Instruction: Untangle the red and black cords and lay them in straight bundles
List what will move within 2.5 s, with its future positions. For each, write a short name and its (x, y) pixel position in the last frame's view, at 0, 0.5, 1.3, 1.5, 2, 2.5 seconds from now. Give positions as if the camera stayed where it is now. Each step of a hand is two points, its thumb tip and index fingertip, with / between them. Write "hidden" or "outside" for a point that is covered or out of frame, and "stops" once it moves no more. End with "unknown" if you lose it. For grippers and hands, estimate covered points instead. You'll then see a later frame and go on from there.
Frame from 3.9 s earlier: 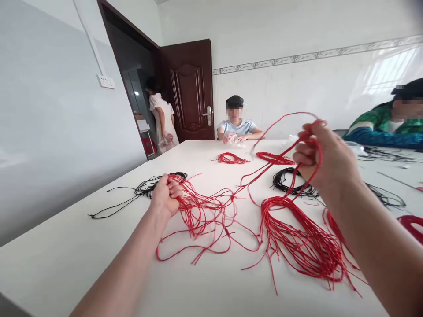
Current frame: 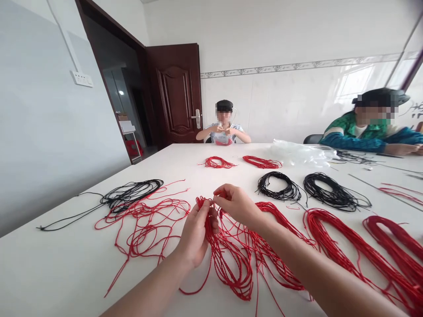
knotted red cord strand: (241, 238) (240, 242) (241, 250) (243, 251) hidden hidden
left hand: (209, 202)/(212, 207) (211, 204)/(213, 211) (217, 207)/(219, 209) (223, 211)/(223, 208) (218, 208)/(220, 207) (212, 204)/(226, 203)
right hand: (217, 199)/(215, 196) (215, 200)/(213, 206) (213, 200)/(210, 209) (213, 198)/(212, 210) (217, 218)/(208, 198) (232, 205)/(222, 201)

